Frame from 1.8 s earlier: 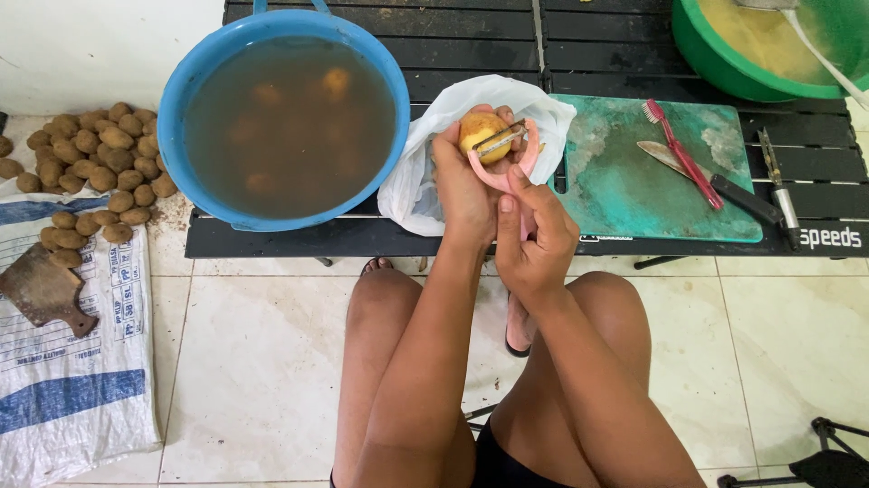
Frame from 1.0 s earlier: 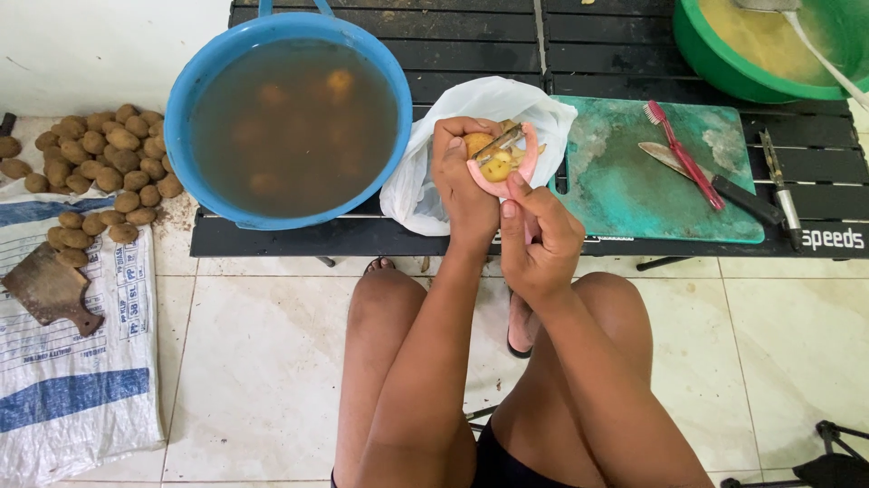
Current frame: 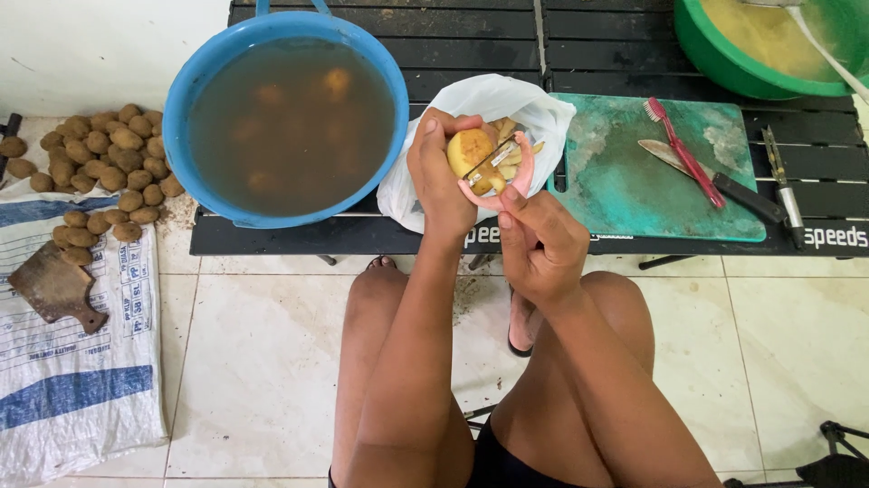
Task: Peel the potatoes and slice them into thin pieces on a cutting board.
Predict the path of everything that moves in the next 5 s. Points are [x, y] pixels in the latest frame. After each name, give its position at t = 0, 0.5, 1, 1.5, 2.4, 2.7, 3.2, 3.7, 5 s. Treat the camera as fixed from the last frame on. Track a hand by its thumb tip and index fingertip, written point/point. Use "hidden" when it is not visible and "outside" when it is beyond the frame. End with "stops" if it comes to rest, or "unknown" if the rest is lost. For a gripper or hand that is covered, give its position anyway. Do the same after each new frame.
small yellow potato: [470, 152] [468, 153] [480, 152] [486, 151] [471, 146] [474, 160] [460, 147] [452, 139] [458, 145]
pink Y-shaped peeler: [505, 192] [493, 184] [506, 182] [505, 180] [493, 176] [496, 164] [509, 159] [498, 187] [489, 182]
left hand: [426, 121]/[470, 127] [450, 123]/[490, 129] [458, 129]/[489, 140] [462, 129]/[495, 132] [436, 122]/[473, 133] [452, 125]/[459, 94] [440, 115]/[462, 106] [433, 112]/[457, 104] [433, 119]/[475, 125]
right hand: [508, 213]/[501, 190] [492, 203]/[483, 184] [507, 202]/[499, 186] [506, 194]/[499, 180] [496, 188]/[490, 170] [503, 177]/[491, 163] [516, 154]/[510, 149] [497, 201]/[496, 179] [488, 201]/[481, 179]

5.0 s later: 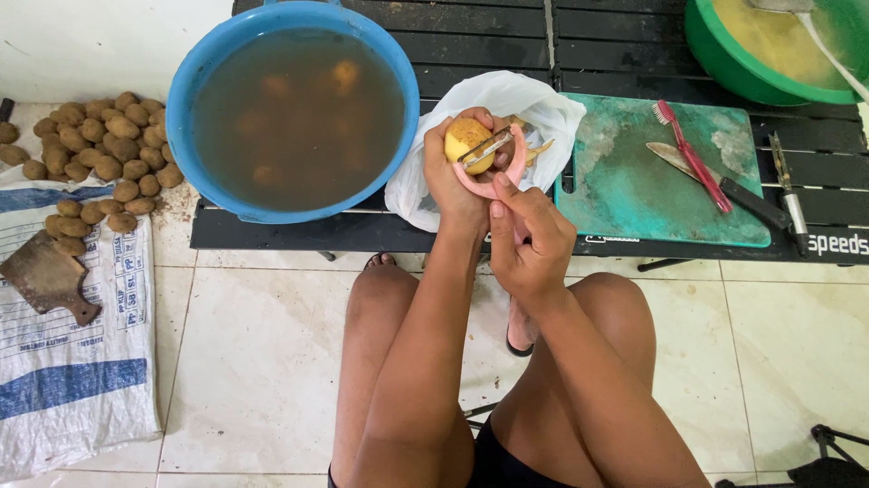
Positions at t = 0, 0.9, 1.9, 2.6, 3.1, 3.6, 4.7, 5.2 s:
small yellow potato: [468, 144] [487, 142] [487, 144] [486, 142] [491, 154] [455, 146] [471, 139] [471, 144]
pink Y-shaped peeler: [501, 182] [511, 176] [508, 175] [510, 175] [509, 163] [516, 144] [503, 179] [501, 179]
left hand: [443, 116]/[486, 123] [458, 111]/[500, 122] [467, 122]/[481, 129] [468, 119]/[491, 135] [472, 126]/[490, 125] [426, 108]/[472, 120] [451, 104]/[498, 118] [456, 108]/[487, 119]
right hand: [499, 201]/[493, 178] [512, 193]/[506, 168] [508, 187]/[504, 171] [504, 192]/[501, 176] [518, 174]/[508, 161] [524, 148]/[518, 143] [501, 196]/[496, 170] [500, 199]/[494, 176]

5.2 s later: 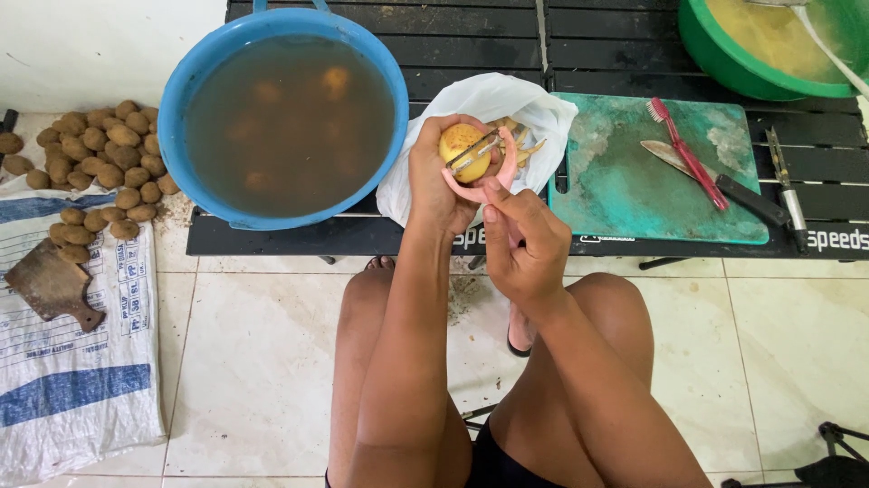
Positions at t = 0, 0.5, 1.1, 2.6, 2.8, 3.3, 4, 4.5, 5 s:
pink Y-shaped peeler: [493, 187] [491, 186] [498, 186] [492, 184] [496, 182] [493, 181] [492, 158] [508, 142] [493, 179]
left hand: [448, 115]/[479, 125] [431, 119]/[475, 127] [436, 123]/[469, 130] [422, 125]/[487, 129] [437, 115]/[495, 131] [439, 123]/[470, 129] [458, 130]/[457, 120] [426, 106]/[477, 118] [434, 98]/[486, 101]
right hand: [492, 206]/[485, 184] [487, 205]/[478, 182] [497, 205]/[489, 183] [487, 200]/[482, 181] [492, 200]/[486, 179] [494, 196]/[490, 177] [502, 169]/[492, 163] [518, 155]/[509, 145] [492, 197]/[485, 175]

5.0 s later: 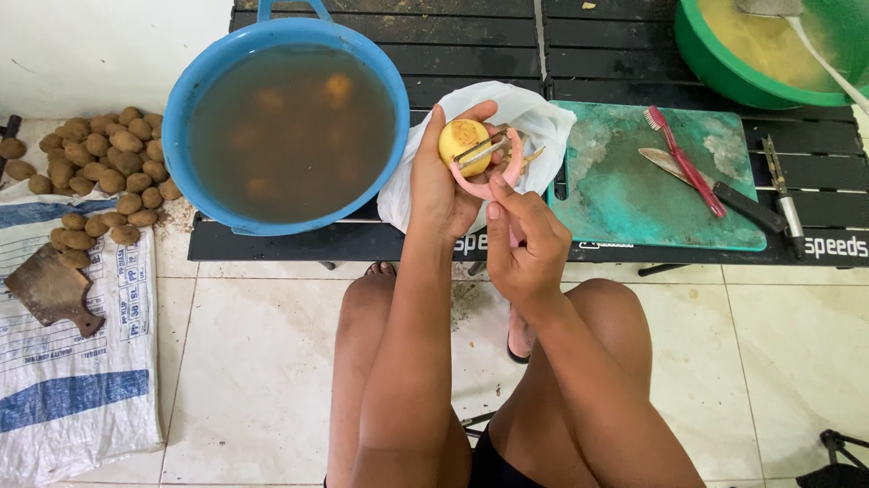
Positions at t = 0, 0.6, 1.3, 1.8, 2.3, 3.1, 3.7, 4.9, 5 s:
small yellow potato: [464, 145] [461, 144] [479, 147] [471, 142] [477, 146] [468, 142] [478, 143] [480, 157] [480, 160]
pink Y-shaped peeler: [498, 184] [492, 186] [504, 181] [499, 179] [514, 158] [501, 181] [502, 176] [541, 145] [538, 142]
left hand: [440, 106]/[491, 108] [442, 112]/[478, 116] [454, 117]/[478, 125] [432, 105]/[469, 116] [441, 114]/[473, 124] [406, 107]/[488, 114] [428, 104]/[494, 126] [453, 112]/[498, 137] [454, 114]/[499, 139]
right hand: [497, 202]/[491, 181] [488, 202]/[482, 178] [503, 194]/[495, 175] [501, 195]/[493, 179] [525, 178]/[516, 156] [503, 194]/[497, 177] [507, 190]/[499, 171] [537, 166]/[549, 138] [538, 163]/[542, 136]

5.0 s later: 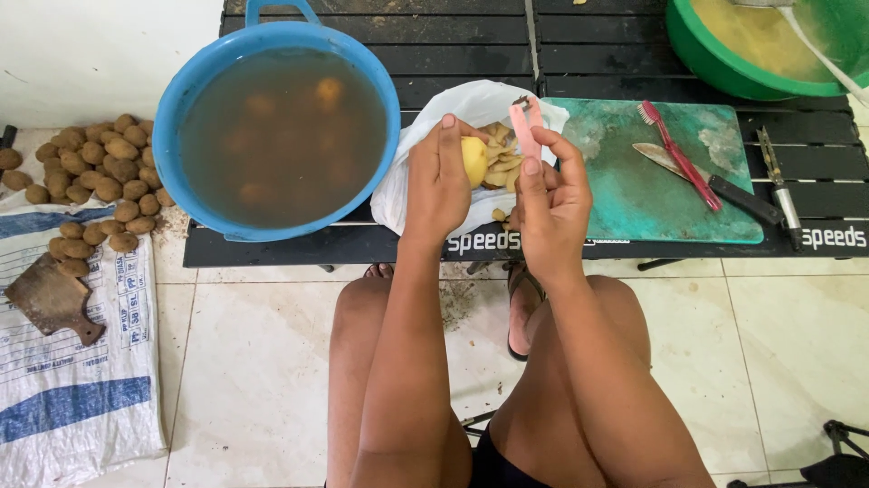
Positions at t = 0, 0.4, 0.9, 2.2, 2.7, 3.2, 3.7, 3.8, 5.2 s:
small yellow potato: [471, 160] [459, 141] [450, 137] [452, 131] [466, 133] [457, 139] [458, 148] [458, 148] [468, 145]
pink Y-shaped peeler: [530, 141] [488, 161] [521, 149] [512, 159] [493, 167] [524, 150] [515, 158] [514, 158] [494, 178]
left hand: [443, 115]/[490, 138] [422, 113]/[465, 129] [416, 106]/[462, 107] [431, 113]/[460, 95] [435, 119]/[462, 103] [453, 115]/[464, 104] [504, 151]/[478, 132] [502, 148]/[477, 130] [444, 125]/[470, 118]
right hand: [529, 162]/[533, 134] [491, 168]/[483, 149] [528, 157]/[522, 139] [516, 175]/[512, 150] [497, 178]/[492, 155] [535, 165]/[527, 142] [523, 161]/[514, 145] [522, 162]/[511, 145] [493, 188]/[489, 167]

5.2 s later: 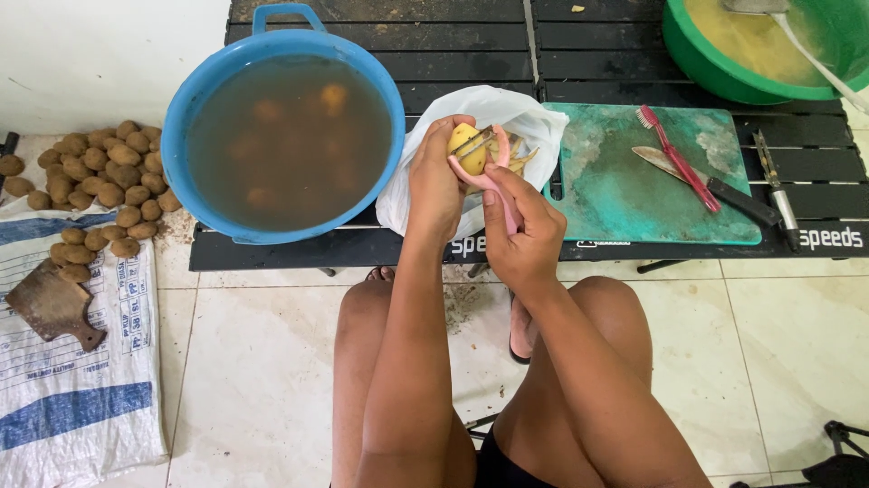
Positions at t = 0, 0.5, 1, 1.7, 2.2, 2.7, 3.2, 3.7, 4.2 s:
pink Y-shaped peeler: [493, 179] [493, 175] [500, 173] [492, 178] [492, 178] [493, 174] [533, 153] [529, 175] [514, 197]
left hand: [444, 129]/[470, 122] [459, 134]/[483, 129] [448, 125]/[469, 112] [447, 124]/[465, 111] [445, 122]/[459, 115] [453, 126]/[463, 117] [461, 108]/[465, 132] [416, 113]/[461, 116] [413, 119]/[456, 120]
right hand: [493, 188]/[488, 169] [498, 184]/[491, 164] [507, 184]/[502, 164] [488, 188]/[484, 169] [491, 188]/[486, 169] [495, 184]/[492, 164] [541, 158]/[533, 147] [534, 181]/[531, 163] [513, 209]/[507, 190]

